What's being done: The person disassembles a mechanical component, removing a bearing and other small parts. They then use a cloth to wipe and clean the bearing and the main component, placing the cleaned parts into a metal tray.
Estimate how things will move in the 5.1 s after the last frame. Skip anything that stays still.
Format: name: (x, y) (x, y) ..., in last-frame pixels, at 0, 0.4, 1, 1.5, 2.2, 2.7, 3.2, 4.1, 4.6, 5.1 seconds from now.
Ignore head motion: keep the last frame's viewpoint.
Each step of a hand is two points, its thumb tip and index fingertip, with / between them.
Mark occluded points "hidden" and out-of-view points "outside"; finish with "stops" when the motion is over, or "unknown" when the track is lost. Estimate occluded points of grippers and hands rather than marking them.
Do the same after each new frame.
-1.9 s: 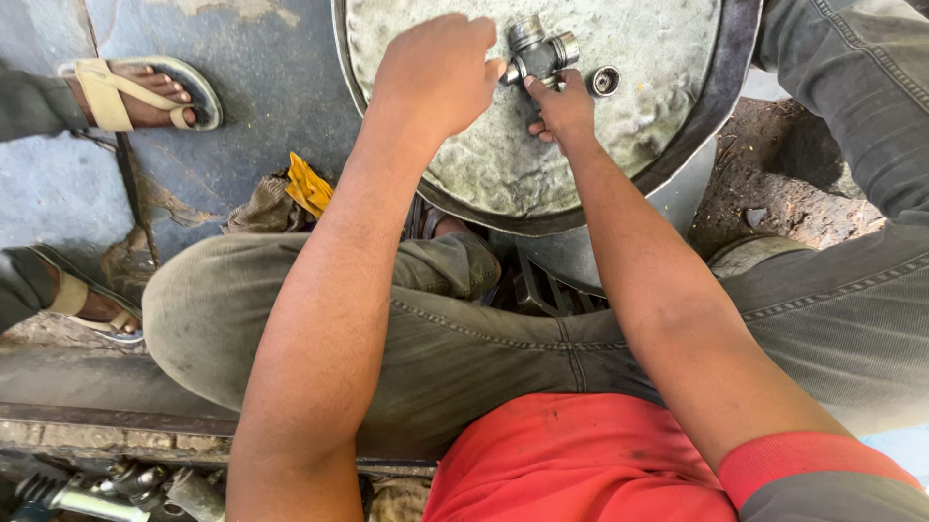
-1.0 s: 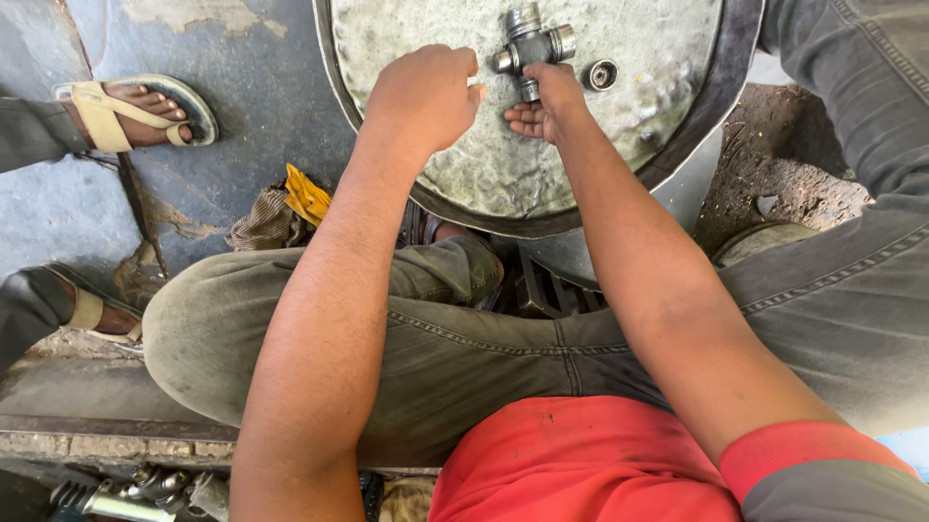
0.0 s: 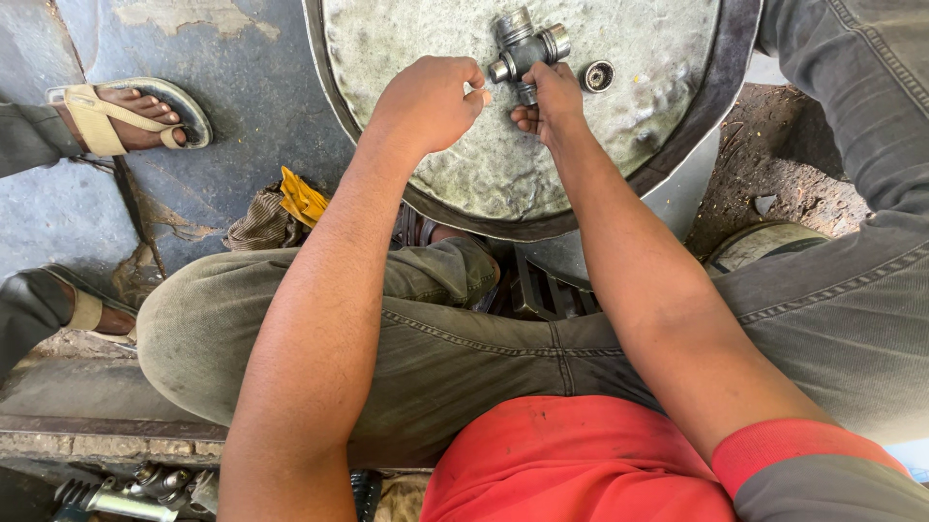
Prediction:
steel universal joint cross: (525, 55) (517, 61) (474, 104) (443, 109) (403, 73) (469, 96) (510, 118) (518, 228) (511, 218) (469, 161)
steel needle bearing cap: (527, 93) (516, 117) hidden hidden hidden (477, 259) (504, 234) stops
steel needle bearing cap: (556, 42) (547, 42) (520, 41) (497, 28) (509, 34) (516, 38) (556, 57) (575, 195) (580, 198) (596, 153)
steel needle bearing cap: (514, 26) (502, 28) (423, 54) (370, 51) hidden hidden (457, 80) (516, 172) (516, 160) (450, 101)
left hand: (482, 95)/(475, 82) (489, 57)/outside (468, 63)/(440, 22) (433, 63)/(390, 12) (361, 42)/(334, 2) (446, 58)/(436, 38) (491, 97)/(467, 37) (541, 210)/(532, 148) (542, 201)/(539, 146) (486, 130)/(473, 82)
right hand: (528, 73)/(536, 73) (523, 85)/(529, 82) (490, 168)/(512, 101) (486, 191)/(487, 143) (501, 178)/(507, 119) (536, 192)/(525, 151) (552, 166)/(547, 127) (554, 249)/(546, 200) (560, 235)/(551, 212) (585, 204)/(574, 140)

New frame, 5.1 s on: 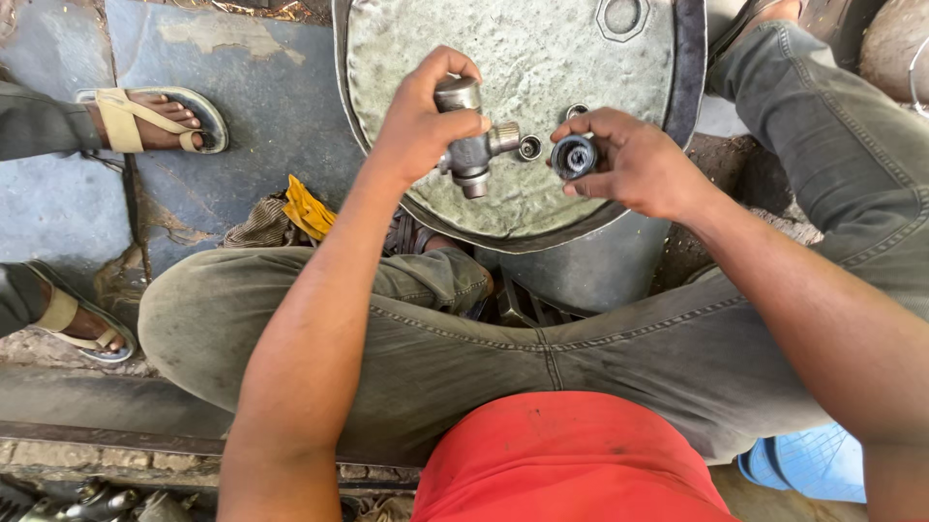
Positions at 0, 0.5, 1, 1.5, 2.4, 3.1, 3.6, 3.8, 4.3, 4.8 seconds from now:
steel universal joint cross: (469, 149) (467, 179) (461, 166) (440, 148) (507, 186) (483, 165) (528, 183) (516, 192) (507, 195) (509, 202)
steel needle bearing cap: (573, 157) (575, 159) (558, 172) (531, 183) hidden hidden (528, 168) stops
steel needle bearing cap: (457, 97) (462, 108) (453, 88) (432, 80) (485, 128) (447, 95) (457, 83) (460, 92) (461, 101) (450, 126)
left hand: (485, 123)/(478, 84) (483, 129)/(482, 103) (476, 112)/(468, 78) (456, 97)/(449, 76) (495, 105)/(506, 105) (427, 57)/(466, 103) (434, 52)/(475, 100) (443, 58)/(475, 100) (444, 67)/(473, 102) (439, 96)/(460, 128)
right hand: (564, 191)/(556, 139) (575, 187)/(565, 136) (563, 194)/(559, 155) (541, 197)/(534, 170) (513, 154)/(514, 168) (520, 140)/(528, 145) (532, 180)/(544, 183) (518, 193)/(531, 193) (509, 190)/(526, 194) (513, 207)/(519, 186)

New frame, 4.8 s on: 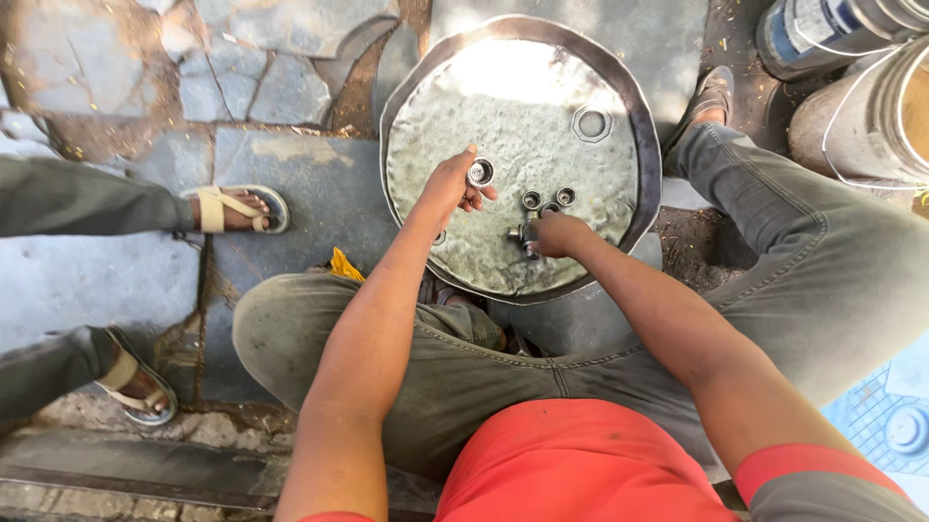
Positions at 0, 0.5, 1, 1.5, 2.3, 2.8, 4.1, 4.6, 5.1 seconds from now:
steel universal joint cross: (530, 235) (536, 209) stops
steel needle bearing cap: (479, 173) (493, 144) (535, 165) (557, 167) (577, 170) (580, 171) hidden hidden (913, 230)
purple and beige striped cloth: (311, 246) (311, 246) (311, 246) (311, 246) (311, 246) (311, 246) (311, 246) (466, 56) (390, 94)
left hand: (472, 147)/(487, 174) (486, 113)/(503, 147) (516, 128)/(551, 163) (532, 130)/(569, 154) (556, 156)/(575, 146) (558, 144)/(568, 145) unknown
right hand: (529, 250)/(534, 232) (545, 236)/(543, 212) (550, 206)/(549, 143) (540, 210)/(553, 139) (577, 198)/(569, 140) (575, 205)/(586, 144) unknown

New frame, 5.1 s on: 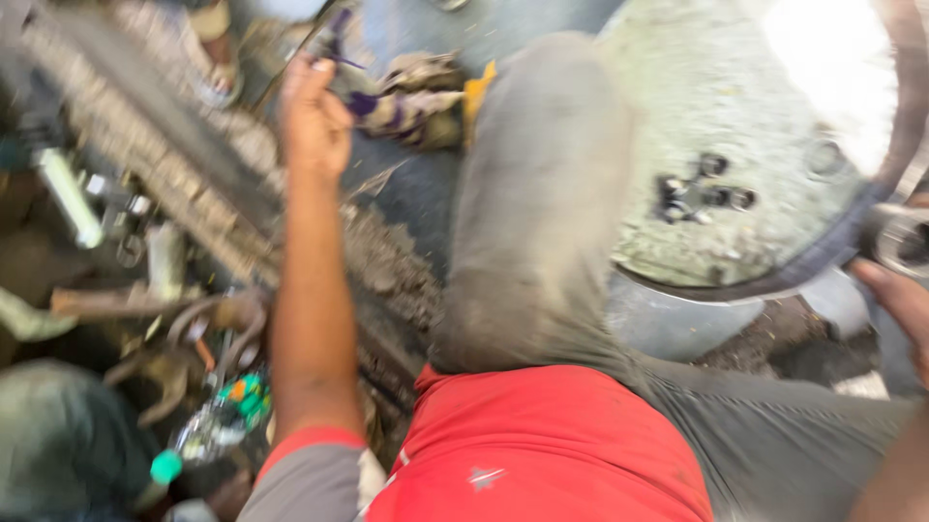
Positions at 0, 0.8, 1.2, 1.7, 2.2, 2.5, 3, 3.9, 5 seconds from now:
steel needle bearing cap: (903, 241) (589, 141) (557, 149) (582, 132) (518, 176) (501, 169) (502, 163) (512, 176) (512, 181)
purple and beige striped cloth: (392, 99) (468, 104) (557, 216) (505, 180) (476, 177) (462, 179) (459, 172) (471, 176) (477, 176)
left hand: (321, 66)/(317, 55) outside/(505, 22) (520, 235)/(542, 216) (443, 156)/(503, 148) (450, 145)/(510, 137) (465, 163)/(510, 136) (447, 146)/(497, 127) (447, 154)/(508, 139) (474, 177)/(508, 158)
right hand: (818, 268)/(880, 219) (581, 195)/(577, 111) (566, 190)/(560, 116) (579, 169)/(581, 100) (526, 216)/(515, 149) (523, 215)/(518, 144) (505, 238)/(501, 151) (509, 238)/(510, 173) (514, 250)/(510, 180)

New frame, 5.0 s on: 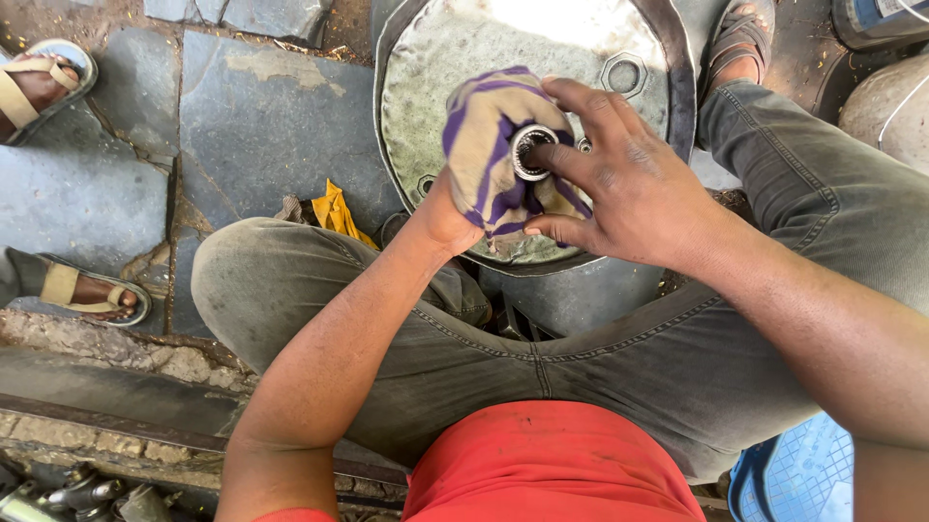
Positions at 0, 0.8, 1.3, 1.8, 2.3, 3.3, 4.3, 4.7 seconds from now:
steel needle bearing cap: (536, 152) (533, 154) (536, 172) (531, 160) (532, 163) (532, 165) (539, 151) (527, 120)
purple and beige striped cloth: (496, 148) (503, 161) (511, 174) (503, 163) (505, 165) (503, 159) (510, 139) (485, 137)
left hand: (492, 147)/(530, 123) (501, 146)/(528, 146) (505, 150)/(528, 139) (500, 149)/(521, 138) (502, 149)/(524, 138) (499, 141)/(525, 133) (495, 137)/(525, 136) (462, 107)/(514, 90)
right hand: (536, 232)/(534, 152) (537, 224)/(533, 143) (547, 211)/(541, 157) (545, 200)/(549, 152) (542, 194)/(535, 149) (536, 198)/(530, 159) (534, 191)/(537, 167) (533, 172)/(536, 120)

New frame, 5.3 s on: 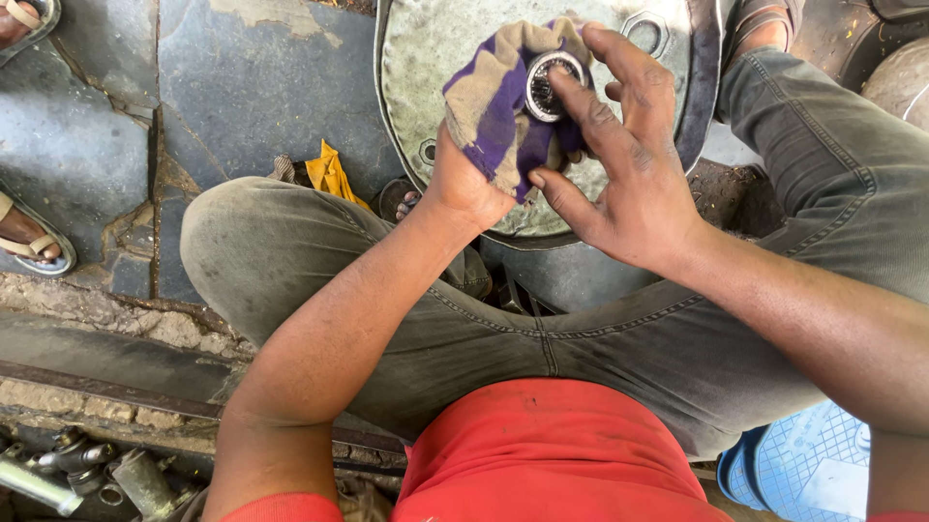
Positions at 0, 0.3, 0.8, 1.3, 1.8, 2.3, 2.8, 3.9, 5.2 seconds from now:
steel needle bearing cap: (555, 86) (556, 90) (540, 86) (560, 90) (593, 92) (605, 131) (554, 80) (545, 65) (558, 79)
purple and beige striped cloth: (505, 107) (507, 104) (493, 97) (511, 96) (523, 94) (536, 103) (515, 77) (511, 72) (507, 75)
left hand: (484, 63)/(536, 43) (492, 66)/(542, 50) (469, 76)/(521, 56) (484, 87)/(529, 75) (504, 100)/(547, 82) (528, 103)/(571, 94) (498, 83)/(534, 68) (495, 75)/(521, 66) (504, 93)/(524, 76)
right hand: (539, 178)/(556, 80) (533, 186)/(544, 90) (542, 189)/(557, 81) (543, 198)/(552, 91) (579, 138)/(610, 57) (626, 160)/(590, 93) (586, 179)/(585, 68) (551, 185)/(559, 44) (603, 145)/(584, 53)

